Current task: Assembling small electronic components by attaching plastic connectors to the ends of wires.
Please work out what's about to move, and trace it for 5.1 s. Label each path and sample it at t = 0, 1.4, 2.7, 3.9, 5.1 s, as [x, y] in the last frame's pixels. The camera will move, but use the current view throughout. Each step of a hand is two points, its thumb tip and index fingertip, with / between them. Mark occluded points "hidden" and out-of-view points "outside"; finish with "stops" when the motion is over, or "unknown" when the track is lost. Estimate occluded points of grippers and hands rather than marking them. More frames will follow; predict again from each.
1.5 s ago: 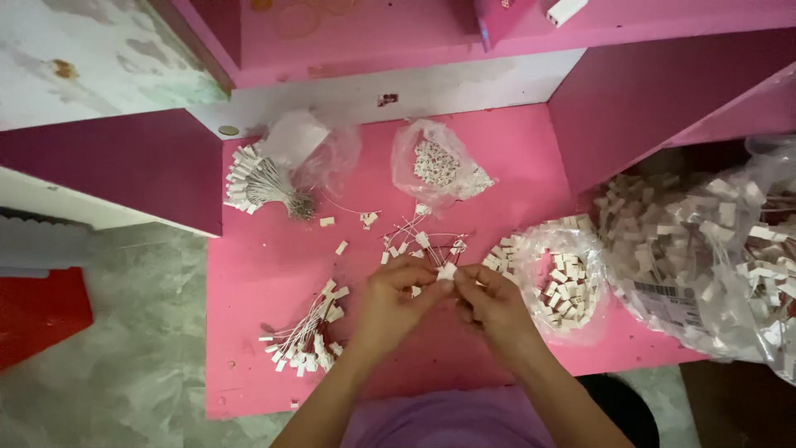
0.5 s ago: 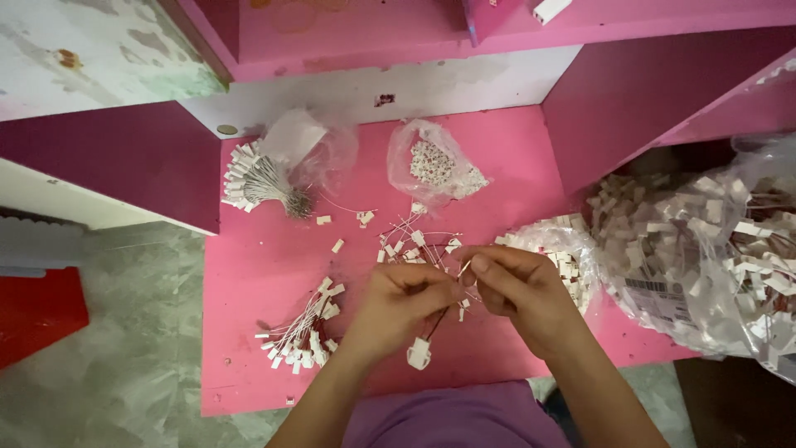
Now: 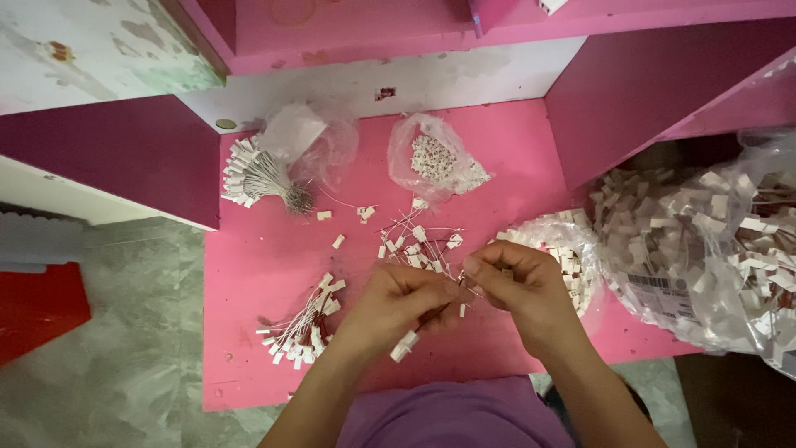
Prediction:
red wire lead with white plug: [423, 322] [409, 332] [450, 294] [409, 327] [442, 325]
white connector housing: hidden [471, 282] [472, 274] [460, 290] [465, 299]
left hand: [453, 289]/[462, 304] [437, 302]/[446, 314] [445, 307]/[443, 315] [439, 300]/[445, 315] [358, 246]/[358, 239]
right hand: [473, 266]/[471, 272] [488, 285]/[474, 250] [480, 277]/[478, 242] [462, 291]/[455, 260] [474, 287]/[464, 291]

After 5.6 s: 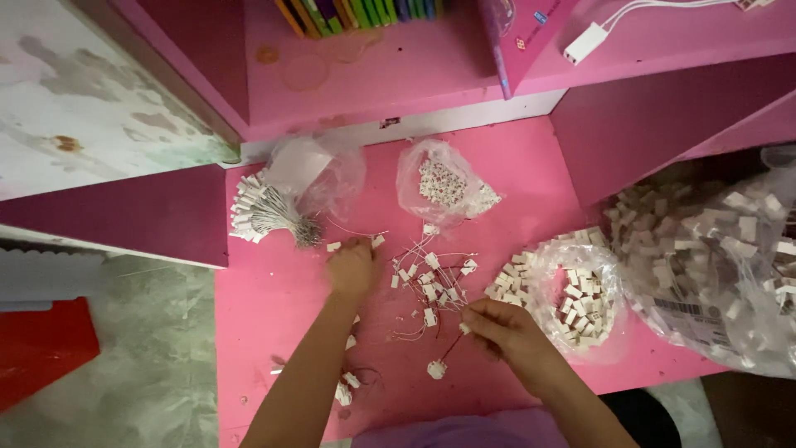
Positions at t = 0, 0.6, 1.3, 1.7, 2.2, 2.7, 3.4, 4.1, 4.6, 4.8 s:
red wire lead with white plug: [449, 350] [440, 343] [442, 338] [435, 341] [425, 339] [429, 353] [422, 356] [448, 359] [457, 373] [456, 375]
white connector housing: [465, 327] [460, 320] [462, 321] [453, 327] [452, 331] [443, 326] [425, 340] [460, 333] [468, 342] [471, 344]
white wire lead with white plug: hidden hidden hidden hidden hidden hidden [412, 310] [435, 333] stops
left hand: [376, 250]/[363, 248] [444, 309]/[450, 293] [452, 338]/[453, 314] [445, 342]/[448, 320] [420, 312]/[420, 302] [403, 290]/[387, 286] [405, 325]/[410, 316] [431, 349]/[437, 341] stops
right hand: [468, 318]/[464, 326] [463, 306]/[451, 306] [475, 304]/[472, 307] [464, 314]/[462, 319] [458, 322]/[456, 326] [441, 308]/[434, 324] [418, 326]/[412, 319] [452, 312]/[436, 307] [461, 319]/[448, 312] [461, 320]/[453, 325]

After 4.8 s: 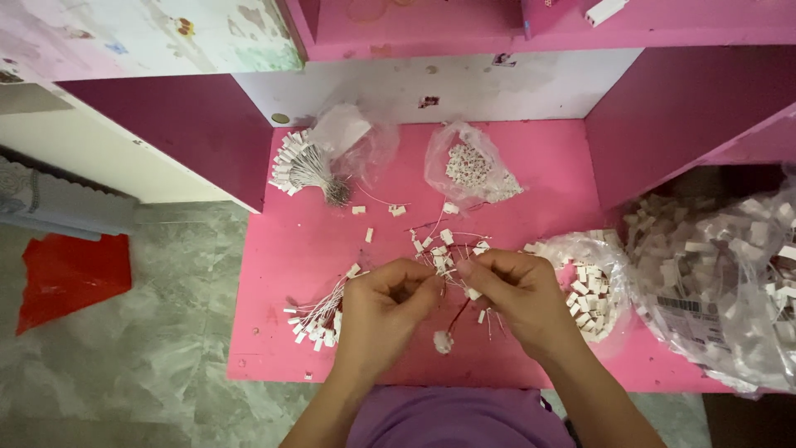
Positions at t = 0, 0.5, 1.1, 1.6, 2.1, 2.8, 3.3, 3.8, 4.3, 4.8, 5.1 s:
red wire lead with white plug: [455, 319] [448, 323] [449, 316] hidden hidden hidden [446, 293] [463, 292] [448, 302] [457, 295] hidden
white connector housing: [473, 292] [468, 297] [464, 297] [465, 281] [453, 288] [450, 283] [463, 277] [496, 280] [483, 289] [480, 281] [471, 277]
white wire lead with white plug: [443, 275] [402, 327] [400, 347] [383, 370] [383, 365] [400, 324] [409, 301] [446, 303] [441, 328] [440, 330] [427, 322]
left hand: [435, 286]/[437, 283] [431, 288]/[439, 296] [430, 291]/[442, 302] [435, 299]/[436, 307] [440, 294]/[432, 307] [446, 292]/[440, 297] [420, 265]/[426, 277] [420, 280]/[418, 272] [430, 242]/[436, 233] [471, 267]/[478, 251] [461, 267]/[461, 246]
right hand: [467, 268]/[459, 274] [465, 276]/[457, 281] [464, 276]/[456, 284] [479, 262]/[465, 267] [460, 278]/[451, 272] [452, 272]/[445, 271] [472, 264]/[461, 267] [507, 263]/[495, 274] [494, 273]/[481, 274] [492, 262]/[475, 269] [485, 259]/[471, 257]

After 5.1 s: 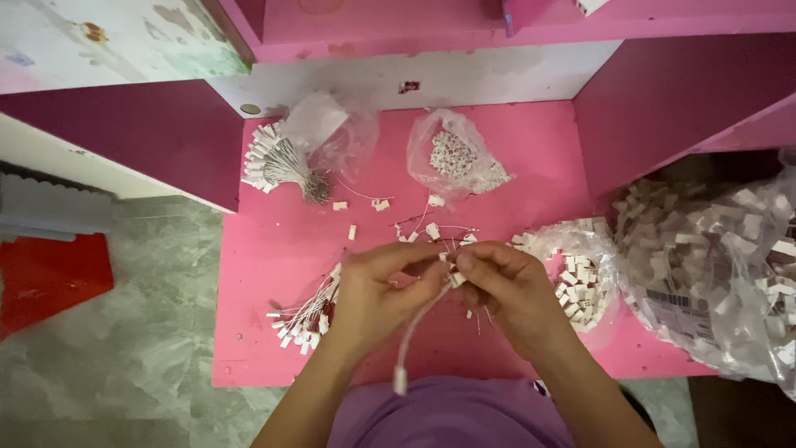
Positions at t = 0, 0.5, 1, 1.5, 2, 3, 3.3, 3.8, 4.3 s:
white connector housing: [456, 279] [460, 274] [424, 280] [345, 278] hidden hidden hidden hidden hidden
white wire lead with white plug: [412, 327] [397, 331] [384, 334] [327, 293] hidden hidden hidden hidden hidden
red wire lead with white plug: hidden hidden hidden hidden hidden [438, 276] [423, 281] [369, 296] [342, 284]
left hand: [444, 272]/[444, 249] [448, 288]/[447, 266] [405, 296]/[406, 272] [339, 288]/[328, 275] [420, 275]/[416, 268] [424, 275]/[428, 267] [421, 276]/[424, 272] [364, 257]/[367, 255] [342, 261]/[347, 260]
right hand: [471, 261]/[456, 258] [473, 260]/[470, 264] [449, 269]/[445, 279] [449, 274]/[450, 271] [422, 275]/[432, 251] [455, 274]/[446, 277] [434, 283]/[424, 300] [420, 276]/[416, 278] [397, 218]/[389, 205]

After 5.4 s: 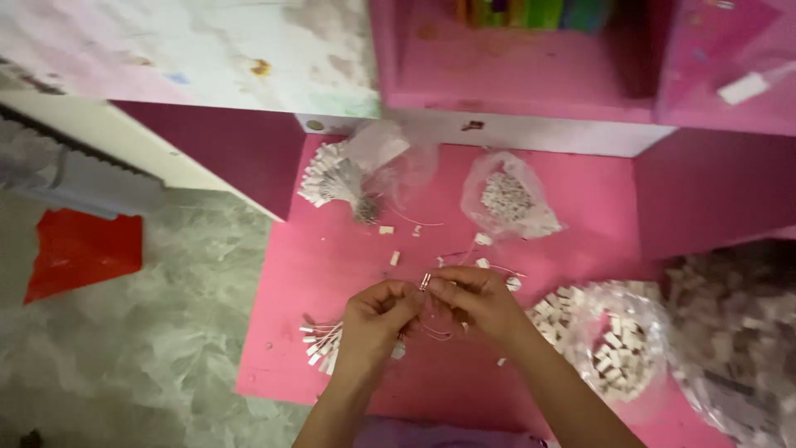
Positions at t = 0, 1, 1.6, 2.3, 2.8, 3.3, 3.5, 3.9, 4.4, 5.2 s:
red wire lead with white plug: [410, 319] [453, 348] [448, 350] [453, 329] [468, 326] [456, 335] [456, 347] [471, 317] [462, 335] [522, 381]
white connector housing: hidden [502, 316] [492, 324] [496, 320] [493, 314] [481, 318] [490, 319] [499, 308] [488, 326] [541, 353]
tiny white plastic clip: [417, 230] [417, 230] [417, 230] [417, 230] [441, 250] [472, 277] [491, 292] hidden hidden hidden
left hand: [416, 297]/[419, 300] [460, 337]/[458, 344] [458, 332]/[452, 338] [425, 283]/[432, 282] [418, 233]/[405, 236] [480, 289]/[485, 278] [480, 299]/[490, 289] [492, 323]/[495, 302] [477, 332]/[479, 317] [460, 267]/[453, 260]
right hand: [438, 287]/[430, 289] [507, 330]/[494, 307] [489, 336]/[477, 320] [490, 327]/[480, 322] [496, 302]/[487, 313] [488, 299]/[474, 302] [496, 300]/[479, 303] [515, 299]/[508, 301] [499, 315]/[491, 323] [540, 333]/[536, 347]

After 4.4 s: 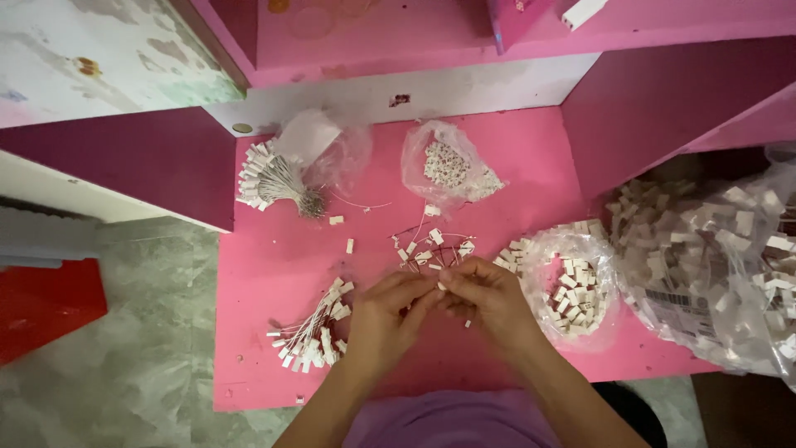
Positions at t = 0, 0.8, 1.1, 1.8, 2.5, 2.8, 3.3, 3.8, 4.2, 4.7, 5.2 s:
red wire lead with white plug: [419, 300] [493, 334] [492, 340] [490, 359] [494, 312] [462, 351] [435, 327] [452, 341] [469, 311] [477, 329] [465, 293]
white connector housing: [442, 286] [505, 305] [504, 311] hidden hidden [476, 313] [467, 305] [476, 313] [503, 288] [501, 294] [486, 279]
white wire lead with white plug: hidden hidden hidden hidden [454, 235] [458, 248] [442, 242] [431, 299] [436, 324] stops
left hand: [430, 293]/[430, 279] [418, 241]/[412, 236] [431, 218]/[434, 208] [472, 297]/[478, 290] [445, 250]/[445, 251] [450, 253]/[456, 249] [446, 274]/[453, 276] [445, 252]/[453, 256] [472, 285]/[480, 296] [467, 305]/[476, 309] [458, 295]/[464, 303]
right hand: [451, 274]/[446, 284] [502, 286]/[501, 300] [501, 293]/[496, 307] [481, 318]/[484, 303] [511, 278]/[510, 261] [466, 294]/[455, 298] [458, 290]/[451, 298] [463, 301]/[456, 302] [501, 265]/[486, 269] [492, 273]/[484, 277] [497, 266]/[484, 265]

